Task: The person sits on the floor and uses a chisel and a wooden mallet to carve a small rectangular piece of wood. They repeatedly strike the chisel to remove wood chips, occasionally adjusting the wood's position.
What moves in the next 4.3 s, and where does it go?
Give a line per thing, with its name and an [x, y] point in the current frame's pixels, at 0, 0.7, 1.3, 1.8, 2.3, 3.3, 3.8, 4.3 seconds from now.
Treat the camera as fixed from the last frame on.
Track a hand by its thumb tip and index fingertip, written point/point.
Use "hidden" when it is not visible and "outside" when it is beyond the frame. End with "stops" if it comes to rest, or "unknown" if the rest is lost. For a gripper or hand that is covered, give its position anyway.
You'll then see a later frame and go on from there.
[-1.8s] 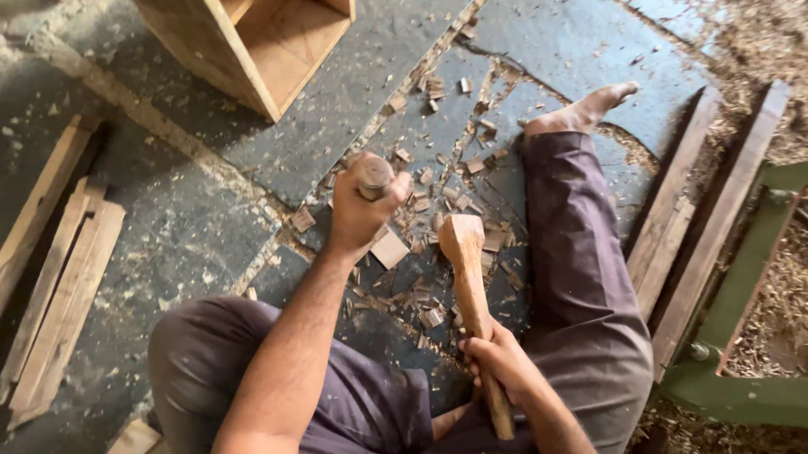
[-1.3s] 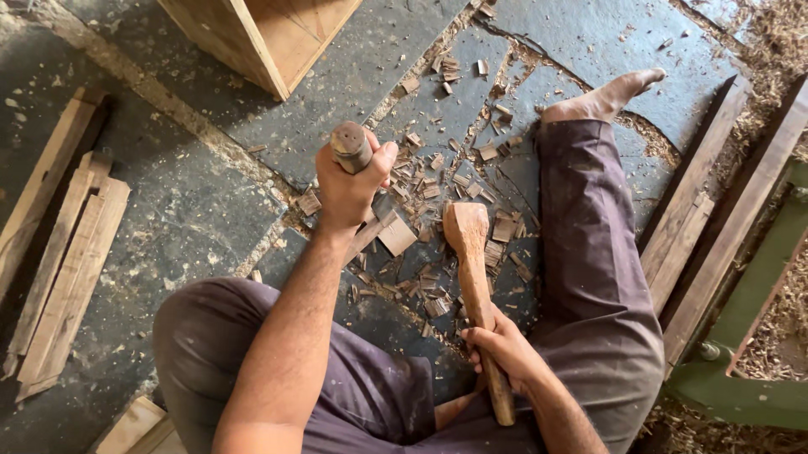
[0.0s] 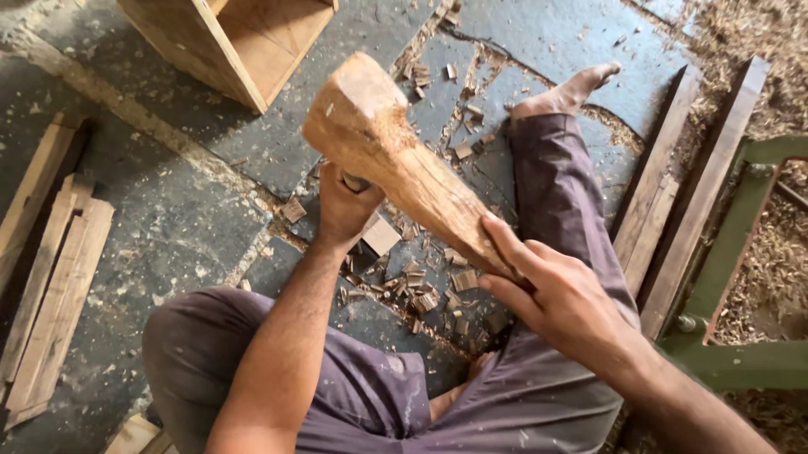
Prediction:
wooden mallet: [410, 174] [520, 129] [399, 178] [447, 171] [465, 193] [484, 209] stops
wood-handled chisel: [355, 184] [363, 183] [360, 192] [368, 187] [396, 203] [482, 236] [479, 238] [471, 239]
narrow wood strip workpiece: [352, 240] [352, 240] [352, 240] [352, 240] [352, 240] [342, 240] [338, 232] [352, 237]
left hand: [389, 176]/[385, 166] [395, 181]/[380, 182] [396, 187]/[378, 157] [400, 185]/[384, 182] [434, 199]/[407, 198] [350, 279]/[314, 238] [336, 247]/[312, 238] [358, 238]/[328, 222]
right hand: [489, 289]/[494, 208] [518, 284]/[556, 201] [474, 282]/[480, 214] [466, 264]/[483, 218] [438, 284]/[470, 221] [483, 282]/[482, 283] [483, 282]/[480, 283] [475, 285]/[469, 289]

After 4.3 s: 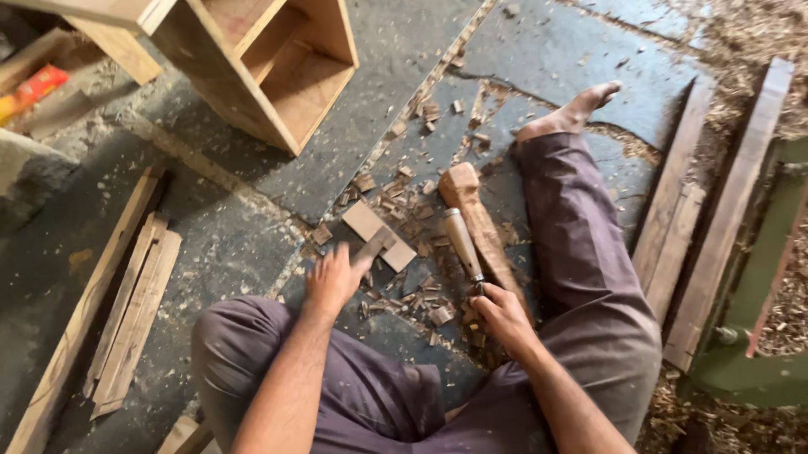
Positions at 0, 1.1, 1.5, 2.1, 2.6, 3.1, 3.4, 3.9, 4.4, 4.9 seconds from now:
wooden mallet: [480, 227] [481, 220] [475, 197] [497, 140] [458, 147] [506, 136] [633, 181] [628, 174] [643, 183] [653, 237]
wood-handled chisel: [468, 256] [333, 170] [360, 176] [384, 191] [386, 193] [395, 200] [361, 187] [357, 189] [367, 187] [378, 182]
narrow wood strip workpiece: [362, 259] [343, 240] stops
left hand: [368, 260]/[344, 248] [356, 156]/[347, 157] [388, 168]/[377, 176] [412, 189]/[399, 190] [413, 192]/[402, 193] [416, 201]/[408, 198] [386, 178]/[378, 185] [383, 180]/[375, 187] [393, 183]/[383, 191] [405, 184]/[392, 187]
right hand: [474, 299]/[471, 303] [488, 286]/[512, 259] [479, 265]/[484, 256] [494, 255]/[504, 244] [477, 277]/[500, 237] [508, 279]/[521, 269] [557, 300]/[547, 262] [553, 312]/[547, 270] [560, 316]/[550, 273] [610, 329]/[569, 270]

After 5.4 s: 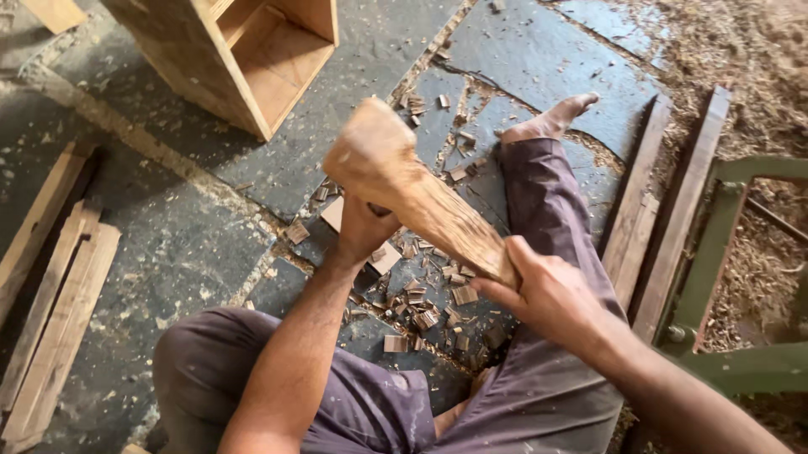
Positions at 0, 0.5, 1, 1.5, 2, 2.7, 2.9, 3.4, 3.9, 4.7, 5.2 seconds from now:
wooden mallet: [419, 199] [413, 202] [427, 208] [633, 177] [629, 183] [630, 187] [626, 184] [617, 181] [619, 178] [607, 181] [584, 168]
wood-handled chisel: [379, 209] [374, 213] [382, 216] [331, 186] [327, 181] [321, 176] [324, 173] [322, 169] [333, 171] stops
left hand: [413, 203]/[406, 188] [409, 208]/[400, 191] [409, 218]/[399, 195] [353, 171]/[344, 172] [350, 167]/[342, 171] [344, 161]/[336, 166] [346, 161]/[338, 166] [344, 152]/[336, 160] [356, 157]/[349, 164] [355, 151]/[346, 156] [356, 157]/[347, 164]
right hand: [486, 284]/[512, 246] [479, 281]/[506, 271] [478, 296]/[502, 276] [565, 311]/[542, 274] [567, 313]/[543, 274] [567, 314]/[543, 276] [568, 315]/[542, 277] [563, 313]/[539, 279] [565, 311]/[539, 271] [557, 311]/[533, 267] [546, 304]/[523, 259]

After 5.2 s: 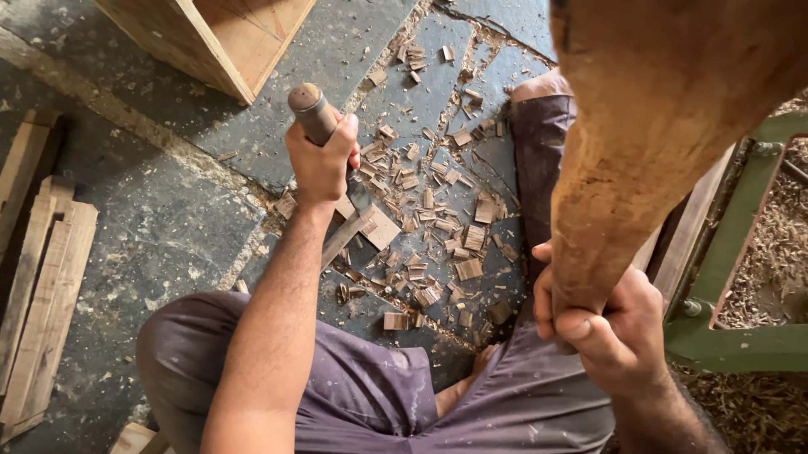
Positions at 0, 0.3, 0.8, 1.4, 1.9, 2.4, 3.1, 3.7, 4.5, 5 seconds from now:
wooden mallet: [638, 145] [646, 142] [450, 117] [444, 161] [506, 135] [443, 145] [411, 170] [345, 165] [459, 157] [486, 122]
wood-handled chisel: [326, 136] [339, 150] [356, 167] [353, 164] [331, 150] [363, 176] [354, 193] [344, 188] [331, 182] [353, 189]
left hand: [352, 119]/[343, 127] [371, 144]/[361, 150] [385, 160]/[377, 162] [389, 154]/[373, 157] [358, 139]/[351, 145] [395, 166]/[383, 180] [387, 171]/[375, 169] [370, 189]/[363, 169] [357, 172]/[344, 164] [387, 167]/[373, 169]
right hand: [575, 317]/[546, 250] [587, 318]/[558, 243] [515, 295]/[532, 250] [485, 297]/[498, 278] [530, 296]/[524, 271] [488, 286]/[513, 254] [473, 281]/[513, 256] [467, 290]/[496, 245] [479, 255]/[502, 250] [424, 180]/[442, 140]

